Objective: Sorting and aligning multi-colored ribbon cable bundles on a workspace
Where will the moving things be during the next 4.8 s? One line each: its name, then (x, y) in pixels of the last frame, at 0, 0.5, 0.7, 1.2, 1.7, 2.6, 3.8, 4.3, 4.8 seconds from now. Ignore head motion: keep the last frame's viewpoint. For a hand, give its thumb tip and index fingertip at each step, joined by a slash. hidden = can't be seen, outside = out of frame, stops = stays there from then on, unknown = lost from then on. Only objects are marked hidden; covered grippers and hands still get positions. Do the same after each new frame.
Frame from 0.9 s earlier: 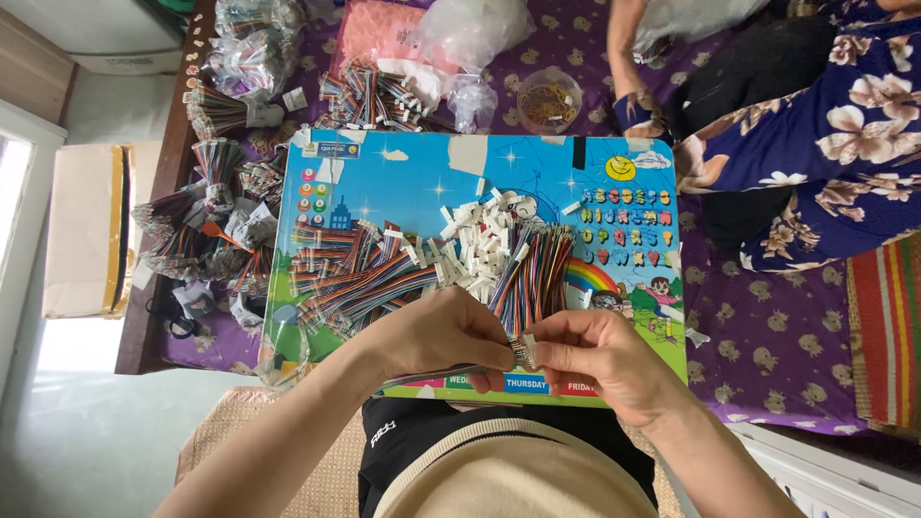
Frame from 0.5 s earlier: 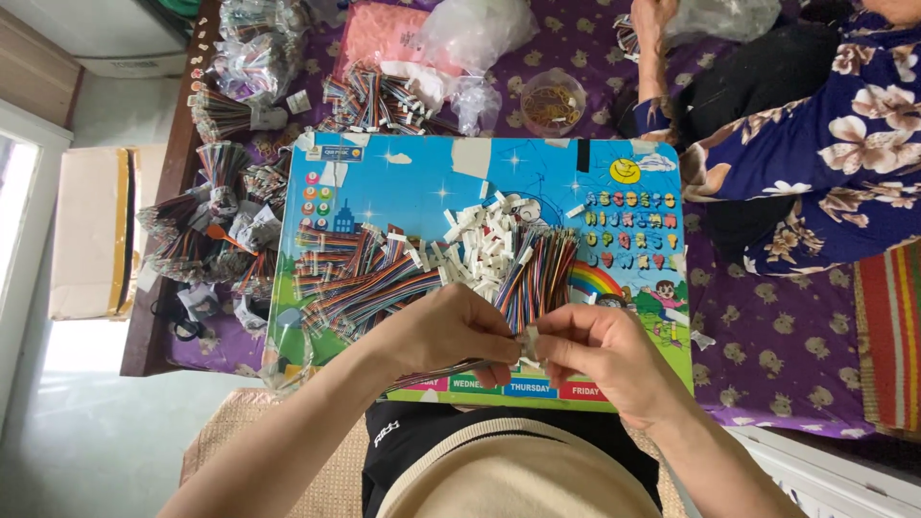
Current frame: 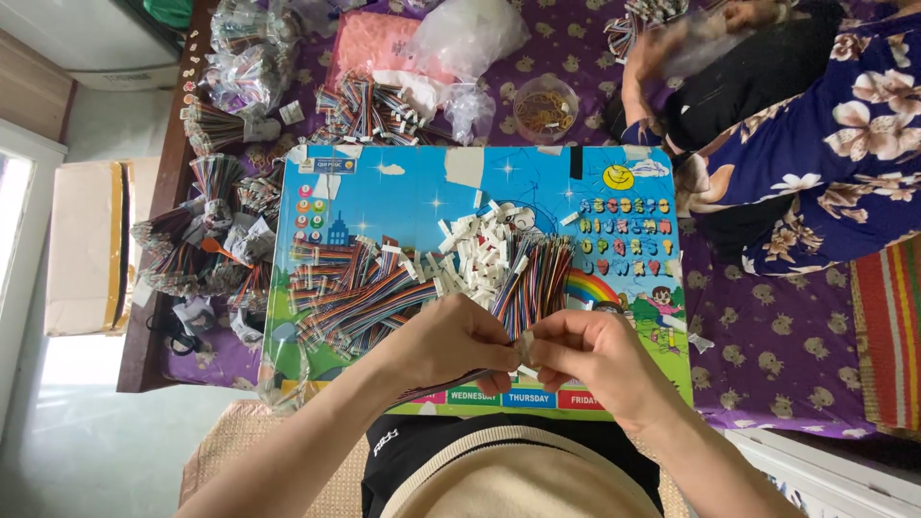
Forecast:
multi-colored ribbon cable with white connector: (468, 377) (476, 375) (476, 376) (476, 380) (493, 365) (496, 350) (374, 267) stops
handful of white plastic connectors: (498, 230) (498, 230) (498, 230) (498, 230) (498, 230) (498, 230) (498, 230) (479, 237) (501, 257)
left hand: (517, 362)/(511, 379) (511, 356)/(509, 374) (512, 351)/(513, 371) (496, 361)/(489, 376) (514, 357)/(506, 383) (508, 348)/(490, 370) (400, 270)/(395, 263) (386, 299)/(379, 288) (470, 325)/(462, 303)
right hand: (526, 352)/(521, 347) (535, 357)/(528, 351) (540, 355)/(528, 346) (542, 362)/(528, 350) (531, 357)/(527, 350) (525, 347)/(521, 339) (476, 263)/(481, 260) (444, 237)/(457, 231) (482, 222)/(488, 244)

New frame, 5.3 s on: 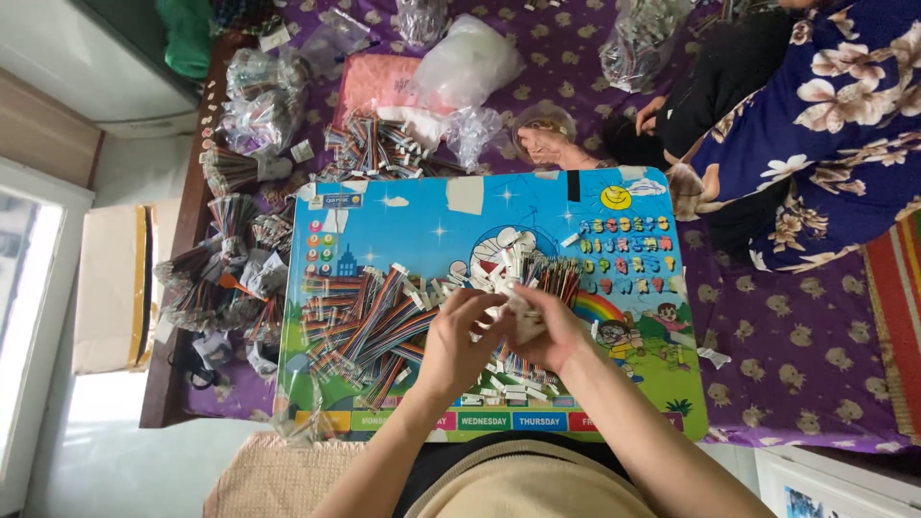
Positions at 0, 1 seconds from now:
handful of white plastic connectors: (524, 315) (495, 348)
left hand: (506, 319)/(502, 303) (482, 295)/(482, 286)
right hand: (513, 284)/(498, 297) (551, 316)/(526, 330)

